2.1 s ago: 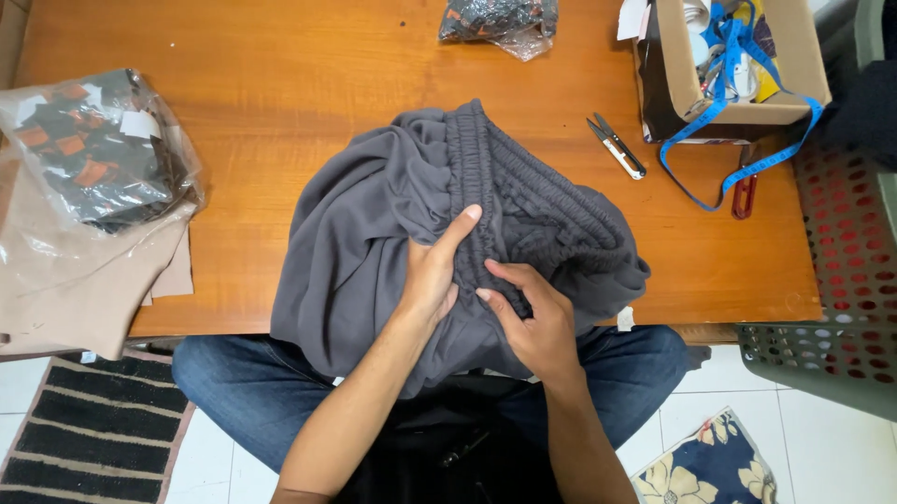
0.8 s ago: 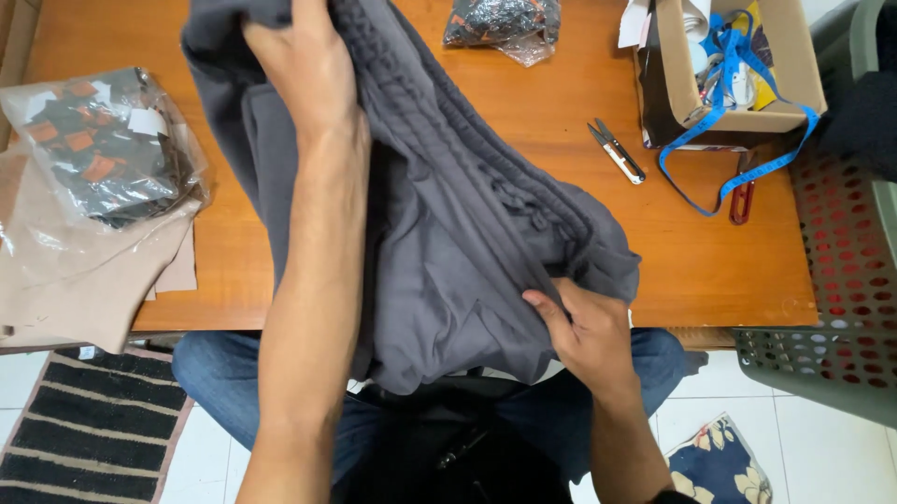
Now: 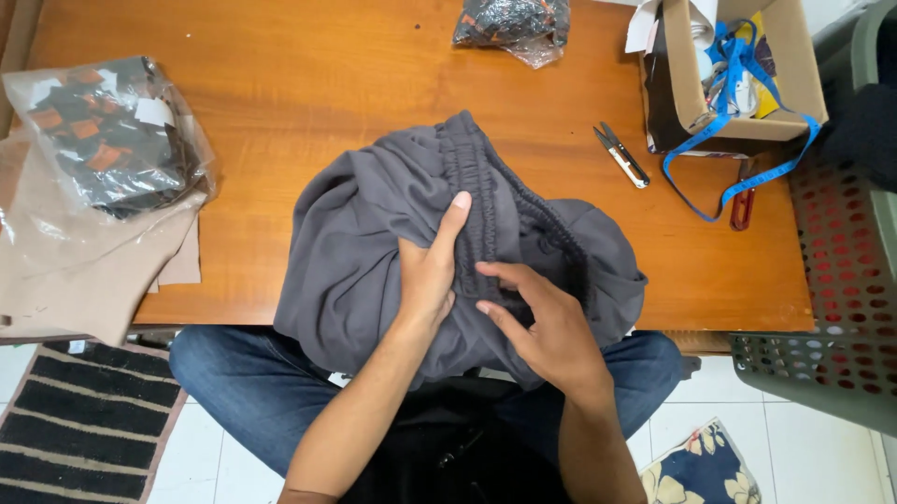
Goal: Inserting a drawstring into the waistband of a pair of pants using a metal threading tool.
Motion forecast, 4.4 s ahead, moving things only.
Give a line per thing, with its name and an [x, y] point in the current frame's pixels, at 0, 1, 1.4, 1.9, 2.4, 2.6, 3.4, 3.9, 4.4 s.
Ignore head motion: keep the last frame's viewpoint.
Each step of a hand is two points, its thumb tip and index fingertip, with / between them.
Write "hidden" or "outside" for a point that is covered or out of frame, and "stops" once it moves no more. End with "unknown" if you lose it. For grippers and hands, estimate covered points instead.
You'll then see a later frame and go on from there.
grey pants with elastic waistband: [451, 255] [454, 256] [454, 259] [454, 257] [449, 249] [440, 231] [451, 240] [434, 200] [417, 211]
left hand: [466, 195]/[449, 173] [465, 191]/[451, 177] [473, 210]/[456, 197] [456, 198]/[439, 186] [425, 123]/[411, 116] [386, 73]/[364, 64] [438, 111]/[420, 89] outside/[427, 23] outside/[366, 14]
right hand: [486, 303]/[480, 261] [478, 306]/[473, 274] [475, 293]/[477, 261] [482, 283]/[482, 253] [492, 294]/[504, 274] [507, 318]/[520, 327] [494, 275]/[532, 297] [514, 246]/[557, 275] [512, 242]/[554, 270]

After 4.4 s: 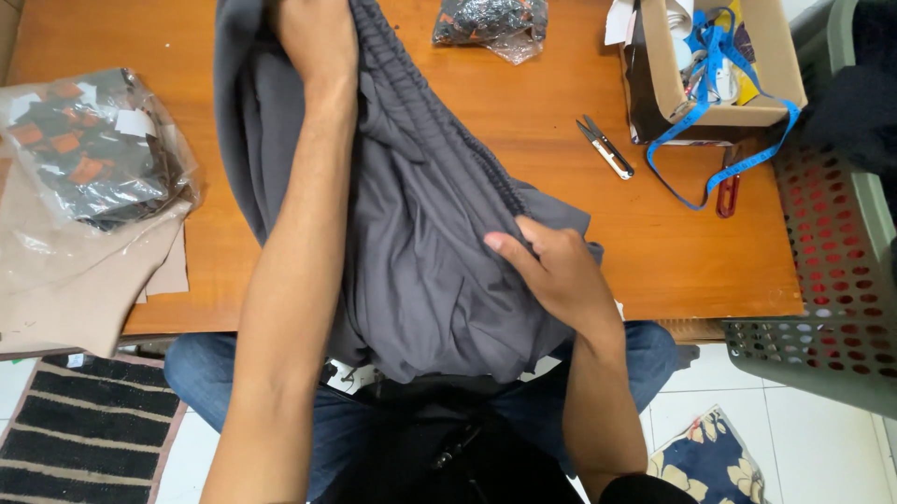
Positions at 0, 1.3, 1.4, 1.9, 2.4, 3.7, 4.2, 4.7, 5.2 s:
grey pants with elastic waistband: [399, 210] [409, 218] [409, 218] [408, 217] [407, 218] [441, 261] stops
left hand: outside/[342, 16] [351, 19]/[342, 17] [350, 21]/[343, 20] [347, 17]/[336, 8] [343, 24]/[344, 27] [454, 199]/[425, 167] [452, 179]/[418, 148] [458, 193]/[430, 164] [442, 157]/[405, 135]
right hand: [493, 237]/[536, 263] [542, 254]/[525, 232] [542, 244]/[525, 236] [529, 284]/[526, 255] [530, 271]/[519, 258] [483, 265]/[490, 237] [485, 271]/[487, 233] [484, 266]/[489, 243] [473, 251]/[475, 227]

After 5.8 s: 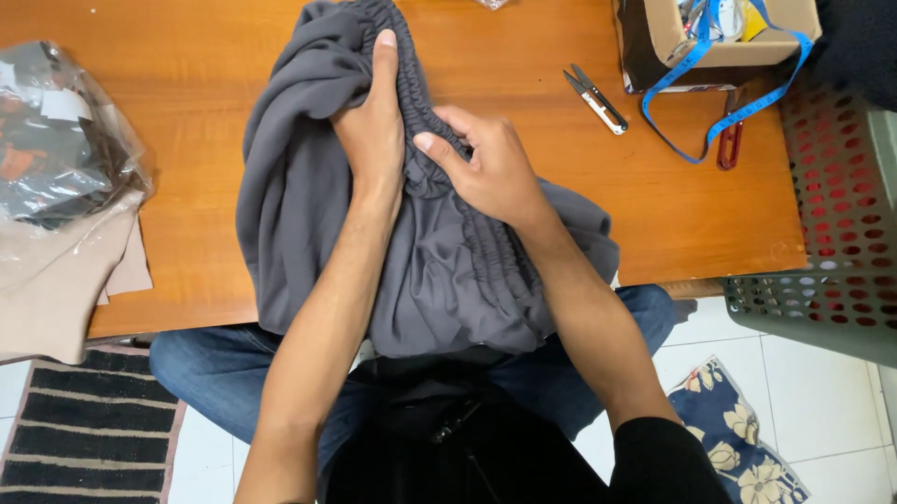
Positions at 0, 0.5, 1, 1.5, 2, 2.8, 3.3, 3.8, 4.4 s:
grey pants with elastic waistband: [409, 199] [410, 201] [403, 230] [410, 233] [355, 147] [407, 234] [414, 239] stops
left hand: [381, 37]/[359, 29] [392, 45]/[365, 29] [384, 106]/[350, 83] [404, 123]/[373, 96] outside [458, 149]/[424, 111] [447, 188]/[429, 158] [460, 188]/[443, 162] [452, 162]/[432, 138]
right hand: [421, 135]/[415, 127] [423, 138]/[417, 129] [443, 193]/[431, 181] [432, 206]/[419, 172] [483, 133]/[518, 84] [463, 243]/[475, 210] [456, 296]/[452, 265] [466, 275]/[474, 238] [459, 281]/[459, 245]

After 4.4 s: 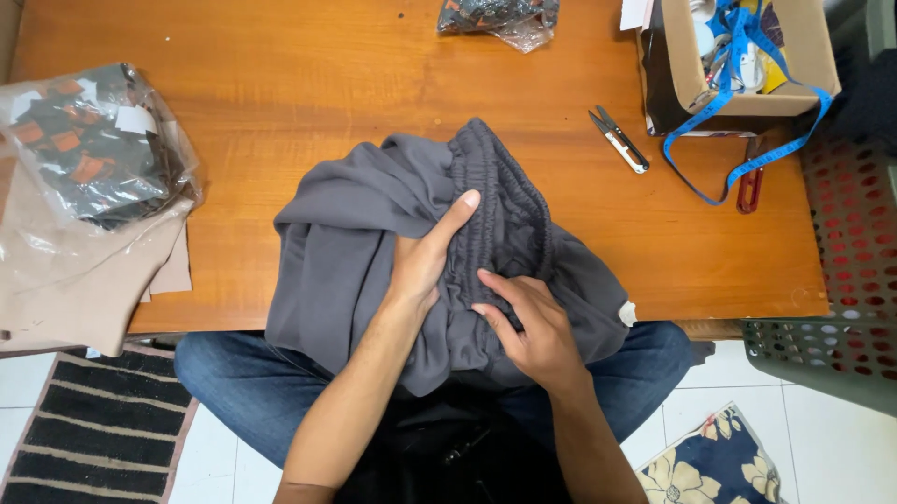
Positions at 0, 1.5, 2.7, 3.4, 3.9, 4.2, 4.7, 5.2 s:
grey pants with elastic waistband: [442, 259] [436, 245] [420, 224] [413, 228] [409, 229] [408, 229] [394, 230] [399, 228]
left hand: [481, 191]/[462, 167] [457, 143]/[431, 126] [389, 51]/[384, 52] [358, 50]/[359, 61] [337, 53]/[341, 60] [323, 50]/[327, 59] [284, 45]/[292, 59] [372, 51]/[362, 49]
right hand: [478, 304]/[482, 269] [478, 268]/[493, 242] [503, 184]/[484, 178] [504, 214]/[538, 240] [523, 267]/[555, 282] [577, 269]/[602, 297] [608, 301]/[627, 321] [515, 280]/[523, 286]

